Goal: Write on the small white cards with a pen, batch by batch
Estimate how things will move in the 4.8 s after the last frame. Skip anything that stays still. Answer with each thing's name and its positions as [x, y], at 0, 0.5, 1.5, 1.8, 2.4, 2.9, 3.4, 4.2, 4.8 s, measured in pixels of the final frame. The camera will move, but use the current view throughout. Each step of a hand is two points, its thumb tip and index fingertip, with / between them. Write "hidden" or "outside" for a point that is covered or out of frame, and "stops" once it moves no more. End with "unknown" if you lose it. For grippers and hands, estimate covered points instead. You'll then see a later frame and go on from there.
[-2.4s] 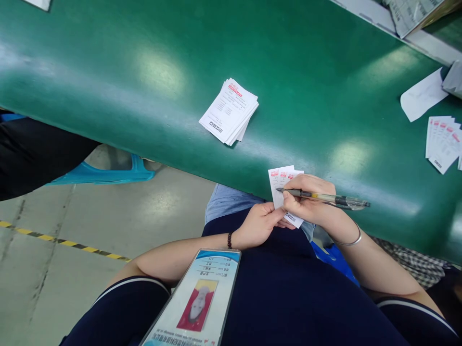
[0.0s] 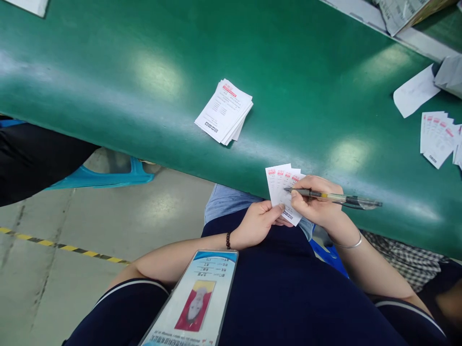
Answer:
black and clear pen: [332, 197] [329, 198] [346, 203] [335, 202] [334, 202] [341, 201] [341, 208] [340, 209] [391, 215]
batch of small white cards: [284, 193] [283, 193] [287, 193] [286, 194] [285, 194] [286, 193] [289, 193] [289, 193] [299, 200]
right hand: [294, 192]/[293, 194] [292, 192]/[292, 194] [300, 195]/[301, 198] [297, 194]/[297, 196] [296, 195]/[297, 197] [300, 195]/[301, 198] [302, 199]/[302, 201] [300, 200]/[302, 202] [354, 186]/[353, 175]

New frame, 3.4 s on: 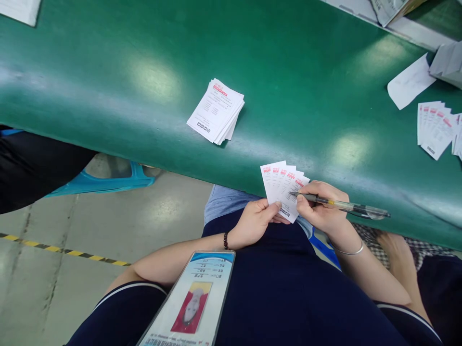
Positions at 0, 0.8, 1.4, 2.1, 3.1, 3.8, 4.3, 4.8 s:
black and clear pen: [338, 204] [336, 205] [387, 209] [402, 242] outside outside outside outside
batch of small white cards: [284, 190] [284, 190] [302, 202] [461, 321] outside outside outside outside
left hand: [287, 202]/[288, 213] [287, 202]/[289, 213] [290, 208]/[291, 214] [311, 230]/[307, 227] [332, 229]/[318, 217] [276, 172]/[265, 157] [227, 131]/[193, 92] [218, 125]/[194, 95]
right hand: [298, 196]/[299, 198] [297, 196]/[298, 198] [349, 180]/[348, 170] [359, 232]/[379, 225] [451, 173]/outside [460, 179]/outside [460, 184]/outside unknown

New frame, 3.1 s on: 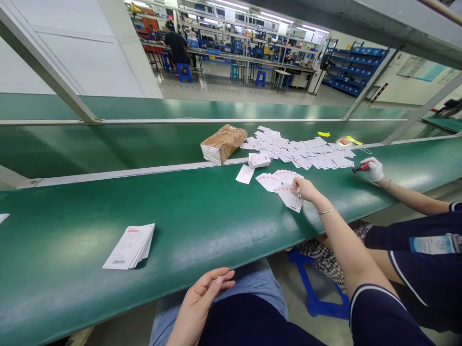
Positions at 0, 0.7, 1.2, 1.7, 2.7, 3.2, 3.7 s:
black and clear pen: [298, 189] [298, 194] [292, 204] [288, 208] [280, 218] [280, 219] [262, 231]
batch of small white cards: hidden hidden [132, 242] [129, 244] [126, 245] [125, 247] [152, 244]
left hand: [222, 272]/[229, 271] [164, 261]/[167, 255] [140, 254]/[108, 245] [130, 255]/[109, 246] [127, 259]/[115, 251] [121, 264]/[110, 254] [148, 263]/[140, 249]
right hand: [292, 192]/[296, 188] [293, 193]/[300, 190] [276, 201]/[289, 199] unknown

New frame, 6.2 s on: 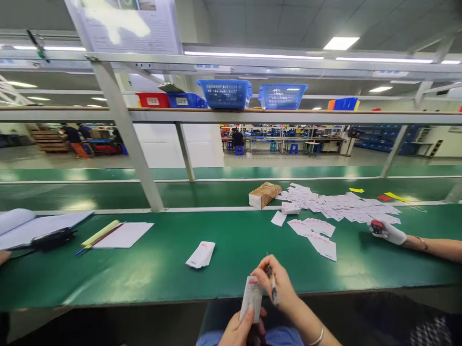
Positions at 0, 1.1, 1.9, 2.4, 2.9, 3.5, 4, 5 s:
black and clear pen: [272, 283] [262, 264] [257, 256] [259, 257] [260, 257] [265, 258] stops
batch of small white cards: [251, 299] [244, 288] [239, 275] [239, 272] [241, 272] stops
right hand: [252, 273]/[257, 274] [244, 267]/[254, 262] [242, 257]/[251, 255] [245, 257]/[254, 255] [246, 257]/[255, 255] [251, 257]/[260, 256] [252, 258]/[262, 257] [254, 261]/[262, 257]

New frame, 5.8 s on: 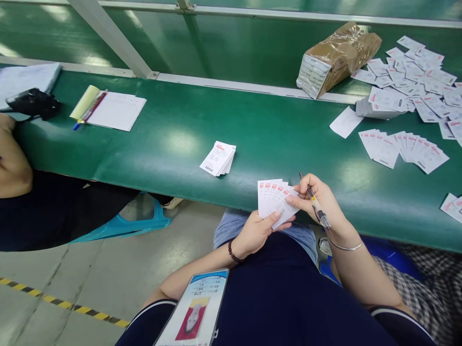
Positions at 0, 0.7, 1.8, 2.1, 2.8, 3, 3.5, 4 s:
black and clear pen: [315, 202] [313, 200] [294, 196] [314, 180] [286, 192] [285, 196] [282, 199] [281, 200]
batch of small white cards: [277, 203] [276, 203] [269, 205] [271, 205] [265, 205] stops
left hand: [283, 212]/[286, 200] [280, 212]/[283, 197] [266, 214]/[266, 228] stops
right hand: [286, 201]/[303, 194] [283, 202]/[299, 192] [274, 201]/[285, 190] [295, 171]/[291, 165] [262, 199]/[259, 195] [260, 201]/[260, 201] [260, 200]/[259, 204] [260, 201]/[258, 204]

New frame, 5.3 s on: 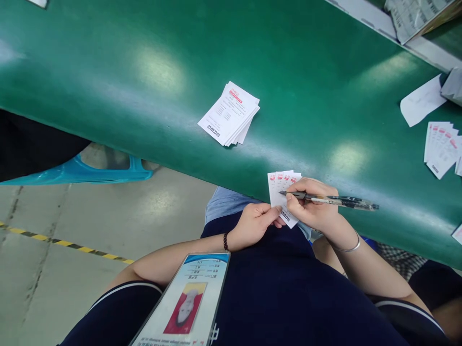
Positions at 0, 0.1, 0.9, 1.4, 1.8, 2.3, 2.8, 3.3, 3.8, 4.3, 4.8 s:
black and clear pen: [328, 200] [328, 200] [326, 201] [341, 202] [332, 202] [331, 203] [337, 203] [337, 206] [336, 206] [337, 206] [343, 209]
right hand: [290, 194]/[289, 198] [289, 194]/[289, 197] [290, 195]/[289, 199] [295, 195]/[295, 198] [294, 195]/[293, 198] [293, 195]/[292, 197] [296, 196]/[295, 199] [297, 197]/[297, 199] [297, 197]/[296, 200] [298, 197]/[298, 199] [301, 199]/[301, 201]

